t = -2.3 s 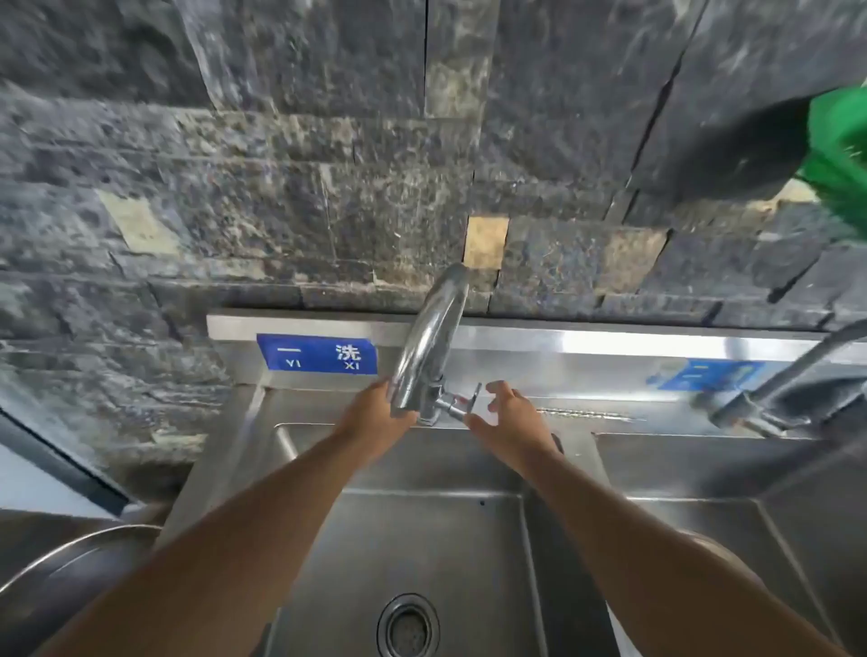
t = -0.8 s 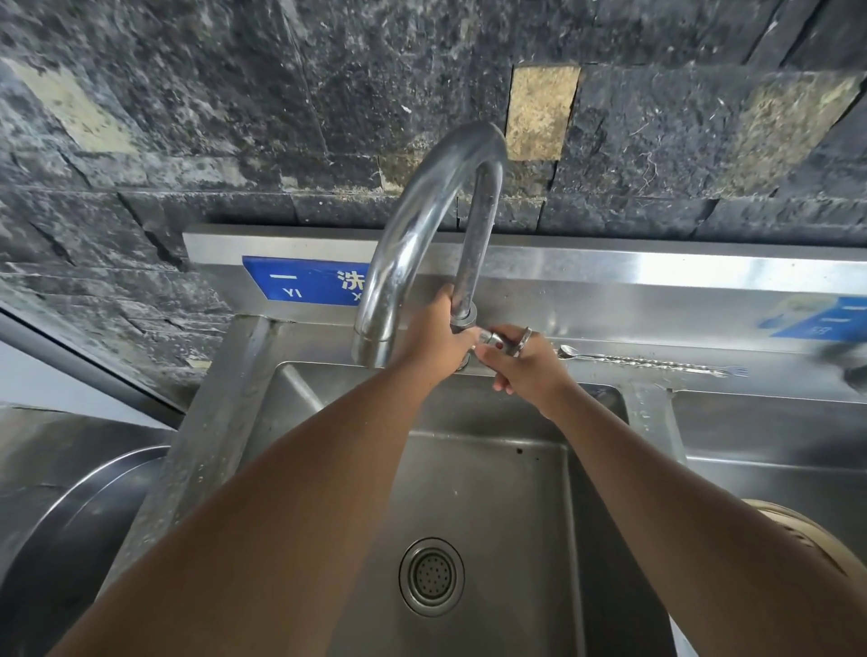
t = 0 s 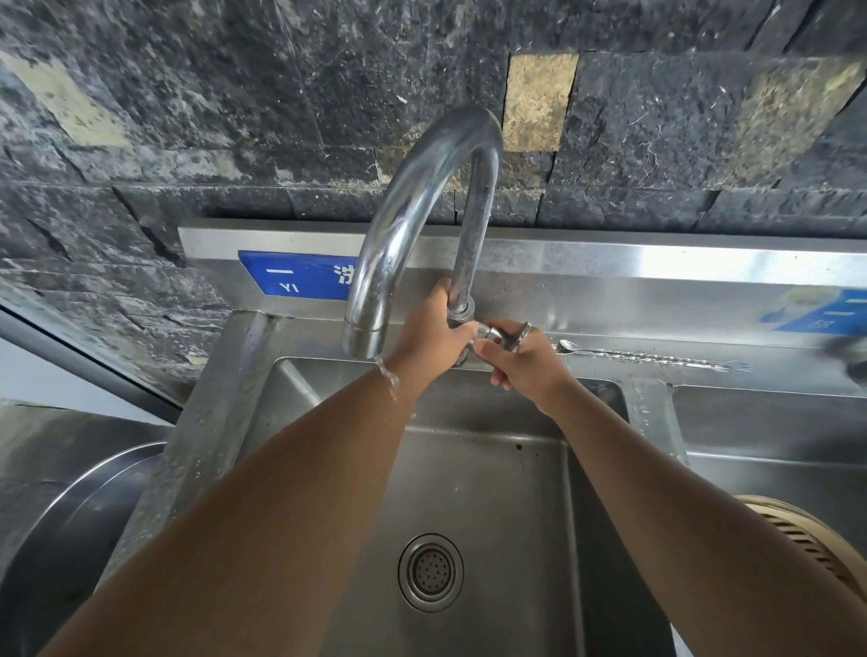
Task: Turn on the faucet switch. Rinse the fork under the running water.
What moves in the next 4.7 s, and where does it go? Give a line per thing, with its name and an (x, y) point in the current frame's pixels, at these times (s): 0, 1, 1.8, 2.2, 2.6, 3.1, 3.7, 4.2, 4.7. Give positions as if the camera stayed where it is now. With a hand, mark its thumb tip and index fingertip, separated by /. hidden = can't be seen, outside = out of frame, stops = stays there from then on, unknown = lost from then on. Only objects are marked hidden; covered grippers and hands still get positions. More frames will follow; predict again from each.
long twisted metal spoon-fork: (650, 356) (650, 356) (650, 356) (657, 354) (662, 347) (553, 463) outside outside outside
left hand: (473, 323)/(463, 304) (478, 326)/(458, 300) (546, 354)/(502, 372) unknown
right hand: (475, 339)/(473, 332) (477, 357)/(481, 344) (656, 346)/(640, 346) (655, 351)/(640, 344) (670, 349)/(651, 338) (554, 450)/(545, 439) (423, 591)/(417, 594) (404, 611)/(403, 639) (395, 592)/(381, 616)

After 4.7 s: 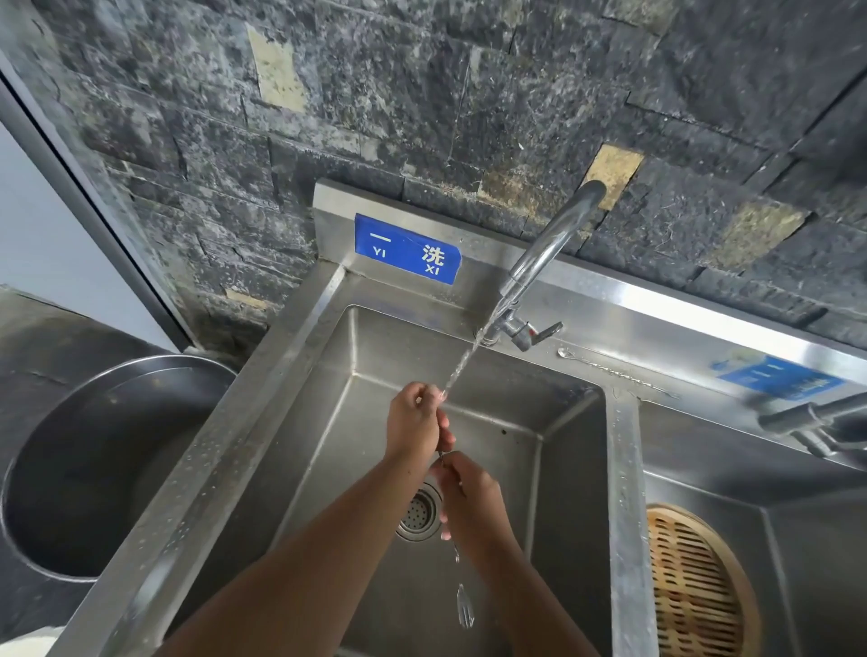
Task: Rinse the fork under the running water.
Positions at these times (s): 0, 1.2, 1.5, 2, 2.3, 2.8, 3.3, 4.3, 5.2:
long twisted metal spoon-fork: (450, 499) (417, 452) (418, 450) (440, 400) (451, 383) (459, 369) (463, 363) (456, 361) (443, 420)
left hand: (432, 392)/(444, 403) (436, 388)/(453, 394) (442, 386)/(452, 402) (443, 384)/(455, 399) (447, 379)/(457, 398) (448, 379)/(456, 401) (445, 392)/(456, 412) (430, 421)/(441, 433) (457, 376)/(458, 386)
right hand: (444, 471)/(432, 483) (448, 425)/(447, 447) (452, 385)/(443, 396) (467, 339)/(459, 354) (483, 316)/(469, 324) (488, 292)/(481, 293) (501, 285)/(490, 282) (495, 279)/(486, 285) (459, 379)/(446, 390)

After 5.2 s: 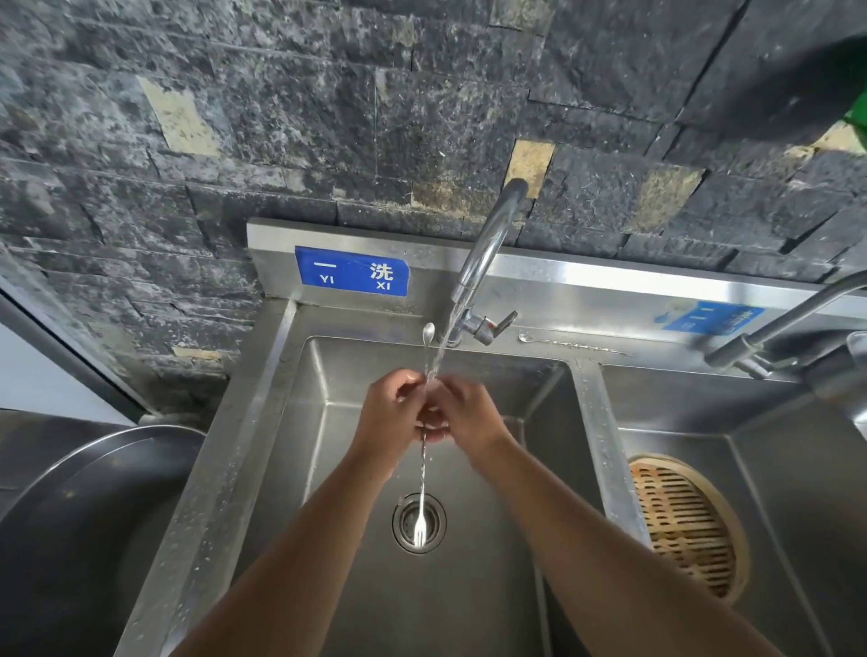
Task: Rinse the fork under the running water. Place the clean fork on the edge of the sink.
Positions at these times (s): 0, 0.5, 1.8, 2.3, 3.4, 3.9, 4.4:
long twisted metal spoon-fork: (425, 431) (464, 440) (605, 426) (605, 425) (611, 416) stops
left hand: (430, 385)/(433, 395) (467, 384)/(466, 385) (595, 388)/(595, 387) (598, 388)/(593, 383) (601, 373)/(591, 378) (547, 386)/(540, 349) (532, 395)/(537, 349)
right hand: (432, 388)/(422, 401) (471, 488)/(467, 489) (618, 447)/(625, 455) (625, 448)/(628, 454) (622, 421)/(639, 437) (584, 337)/(570, 330) (574, 338)/(564, 329)

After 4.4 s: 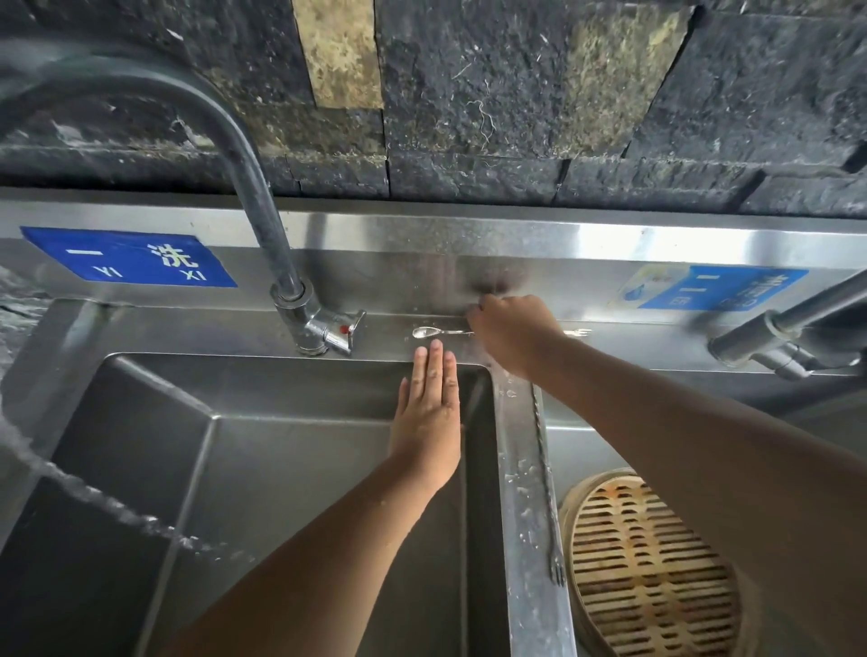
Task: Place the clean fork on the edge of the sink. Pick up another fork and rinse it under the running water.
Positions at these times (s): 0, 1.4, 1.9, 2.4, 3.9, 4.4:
long twisted metal spoon-fork: (499, 332) (170, 528) (160, 595) (157, 599) (148, 607) (161, 566)
left hand: (439, 416)/(443, 352) (131, 527)/(149, 535) (127, 591)/(120, 614) (126, 604)/(115, 629) (114, 604)/(100, 627) (125, 526)/(141, 539)
right hand: (499, 331)/(485, 317) (157, 518)/(150, 521) (147, 535)/(167, 460) (178, 469)/(141, 491) (159, 461)/(123, 491) (152, 427)/(119, 443)

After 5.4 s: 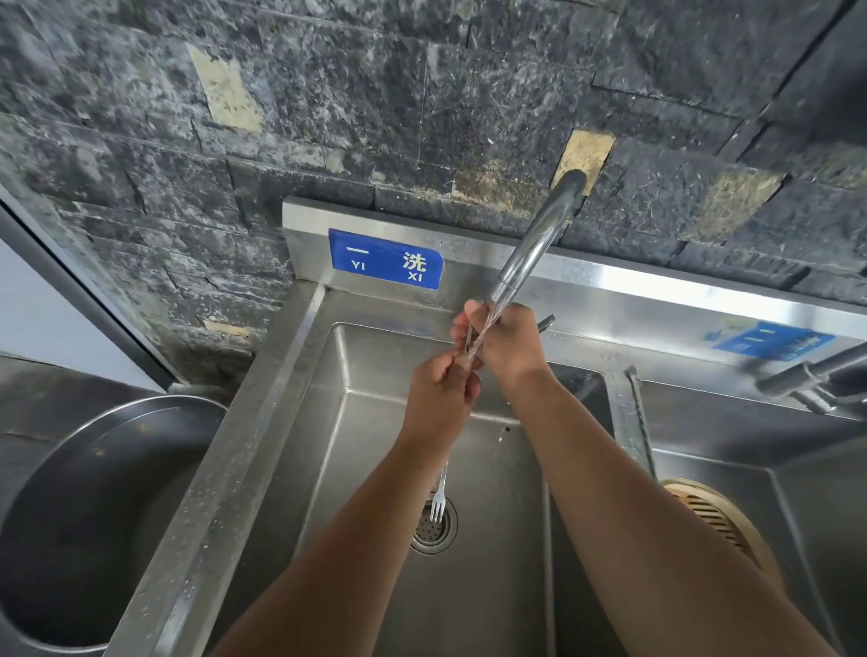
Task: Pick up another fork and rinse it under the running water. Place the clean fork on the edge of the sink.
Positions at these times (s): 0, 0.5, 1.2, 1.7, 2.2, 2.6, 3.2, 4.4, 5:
long twisted metal spoon-fork: (455, 406) (462, 380) (464, 366) (463, 358) (462, 363) (458, 399) (477, 464) (636, 435) (627, 433)
left hand: (462, 358)/(482, 370) (458, 390)/(476, 399) (452, 404)/(464, 426) (450, 412)/(460, 427) (455, 430)/(459, 439) (465, 448)/(470, 431) (481, 462)/(481, 456) (631, 433)/(635, 431) (620, 429)/(626, 429)
right hand: (470, 306)/(460, 328) (474, 291)/(464, 305) (488, 265)/(482, 261) (487, 237)/(478, 248) (478, 271)/(460, 274) (462, 316)/(448, 325) (471, 387)/(456, 387) (632, 396)/(631, 405) (628, 391)/(625, 392)

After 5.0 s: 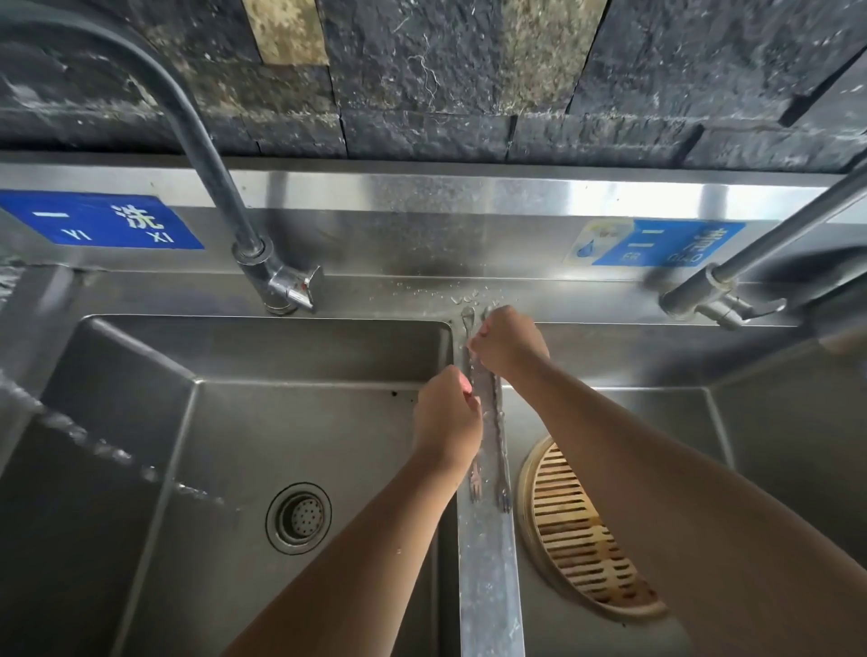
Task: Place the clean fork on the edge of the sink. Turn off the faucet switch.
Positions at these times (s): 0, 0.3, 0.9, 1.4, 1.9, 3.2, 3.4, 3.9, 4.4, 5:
long twisted metal spoon-fork: (473, 400) (472, 401) (473, 404) (449, 356) stops
left hand: (464, 395)/(469, 395) (466, 395)/(469, 392) (464, 398)/(467, 393) (408, 375)/(411, 386) (247, 301)/(233, 286) (288, 265)/(262, 238) stops
right hand: (485, 341)/(486, 341) (480, 340)/(489, 337) (481, 340)/(488, 338) (435, 334)/(436, 342) (314, 308)/(351, 277) (300, 291)/(310, 276) (300, 291)/(310, 285) stops

